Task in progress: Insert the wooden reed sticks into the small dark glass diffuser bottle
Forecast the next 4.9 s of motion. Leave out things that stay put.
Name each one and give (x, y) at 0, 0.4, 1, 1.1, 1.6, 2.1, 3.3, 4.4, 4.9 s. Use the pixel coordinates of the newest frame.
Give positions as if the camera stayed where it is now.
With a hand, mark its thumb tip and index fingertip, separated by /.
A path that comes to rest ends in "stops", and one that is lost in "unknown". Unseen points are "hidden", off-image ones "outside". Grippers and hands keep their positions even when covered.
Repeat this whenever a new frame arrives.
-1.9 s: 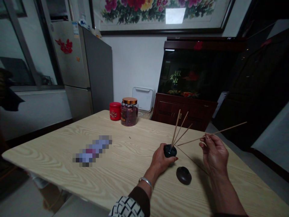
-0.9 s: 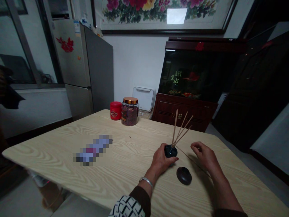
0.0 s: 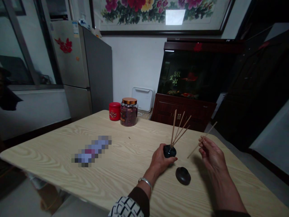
small dark glass diffuser bottle: (169, 152) (170, 152) (170, 152) (170, 152) (169, 152) (169, 144) (173, 141) (173, 141) (169, 145)
wooden reed stick: (202, 140) (201, 134) (182, 136) (182, 135) (183, 137) hidden hidden hidden hidden
left hand: (177, 159)/(169, 147) (177, 160)/(169, 147) (177, 159)/(169, 148) (177, 159)/(168, 148) (176, 159)/(169, 148) (166, 157)/(160, 140) (190, 130)/(181, 93) (167, 142)/(163, 135) (169, 154)/(163, 139)
right hand: (202, 141)/(203, 137) (195, 136)/(197, 135) (176, 139)/(176, 139) (174, 141)/(174, 142) (173, 155)/(171, 146) (168, 145)/(170, 138) (253, 130)/(237, 92) (178, 140)/(179, 132) unknown

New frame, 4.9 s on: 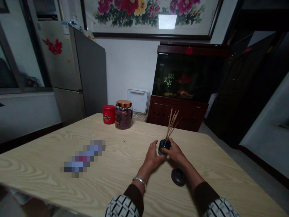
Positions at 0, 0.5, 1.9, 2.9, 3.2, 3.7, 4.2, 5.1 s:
small dark glass diffuser bottle: (164, 147) (164, 153) (162, 153) (163, 153) stops
round dark bottle lid: (178, 177) (178, 177) (167, 138) (166, 144) (166, 144) (166, 145) (165, 145) (165, 141)
bunch of wooden reed sticks: (172, 125) (185, 117) (193, 165) stops
left hand: (164, 156)/(159, 141) (168, 162)/(163, 149) (168, 163)/(163, 149) (168, 162)/(163, 148) (168, 162)/(163, 148) (168, 162)/(163, 148) (167, 162)/(163, 148) (155, 162)/(155, 162)

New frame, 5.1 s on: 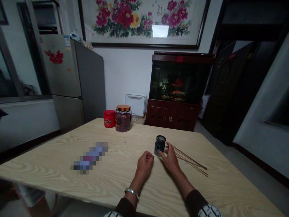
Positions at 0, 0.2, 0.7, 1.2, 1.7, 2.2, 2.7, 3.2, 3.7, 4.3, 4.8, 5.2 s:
round dark bottle lid: (161, 139) (161, 139) (161, 139) (161, 139) (161, 139) (160, 138) (159, 138) (160, 138) (165, 129) (162, 166) stops
wooden reed stick: hidden hidden hidden hidden hidden hidden hidden hidden hidden hidden (184, 153) (186, 126)
left hand: (153, 158)/(153, 158) (157, 157)/(156, 162) (149, 108)/(159, 137) (153, 130)/(160, 155) (160, 143)/(156, 146) (164, 149)/(160, 143) stops
right hand: (161, 152)/(165, 145) (165, 155)/(167, 163) (208, 107)/(197, 135) (191, 134)/(187, 156) (170, 140)/(171, 148) (156, 139)/(162, 138) (157, 142)/(157, 135) (161, 143)/(157, 138) (163, 136)/(163, 127) (178, 159)/(177, 158) (187, 157)/(186, 159) (183, 129)/(184, 129)

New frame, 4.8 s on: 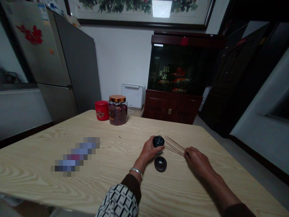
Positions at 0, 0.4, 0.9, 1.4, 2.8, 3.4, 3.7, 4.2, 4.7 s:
wooden reed stick: (185, 149) (191, 120) (175, 118) (166, 123) stops
wooden reed stick: hidden hidden hidden hidden (184, 120) (172, 122) stops
wooden reed stick: hidden hidden hidden hidden hidden (182, 148) (182, 149) (184, 140) (189, 118)
right hand: (189, 154)/(187, 156) (187, 123)/(188, 124) (173, 121)/(173, 121) (172, 125)/(171, 127) (179, 124)/(180, 124) (183, 142)/(183, 144) (184, 149)/(184, 151) (185, 141)/(184, 140) (183, 122)/(185, 122)

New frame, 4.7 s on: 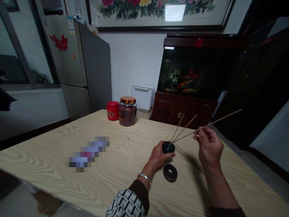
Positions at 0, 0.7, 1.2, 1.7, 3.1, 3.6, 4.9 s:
wooden reed stick: hidden hidden (193, 163) (209, 131) hidden hidden hidden
wooden reed stick: hidden hidden hidden hidden (193, 165) (209, 135) hidden
right hand: (198, 129)/(200, 129) (192, 153)/(193, 154) (193, 161)/(193, 163) (203, 134)/(205, 135) (194, 162)/(193, 164) (205, 135)/(208, 135) unknown

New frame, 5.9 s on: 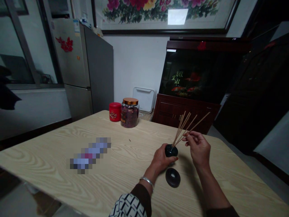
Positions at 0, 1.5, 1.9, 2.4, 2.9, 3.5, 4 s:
small dark glass diffuser bottle: (171, 151) (171, 140) (179, 146) (179, 146) (179, 146) (172, 142) (170, 150)
bunch of wooden reed sticks: hidden (179, 119) (186, 119) (186, 119) (186, 119) (179, 119) (179, 125)
left hand: (177, 159)/(171, 147) (162, 153)/(164, 150) (171, 157)/(169, 135) (194, 130)/(181, 83) (172, 148)/(166, 113) (167, 151)/(164, 140) (174, 158)/(170, 145)
right hand: (186, 134)/(187, 134) (170, 142)/(174, 137) (194, 155)/(191, 137) outside/(268, 87) (247, 162)/(227, 120) (170, 140)/(176, 132) (170, 141)/(168, 141)

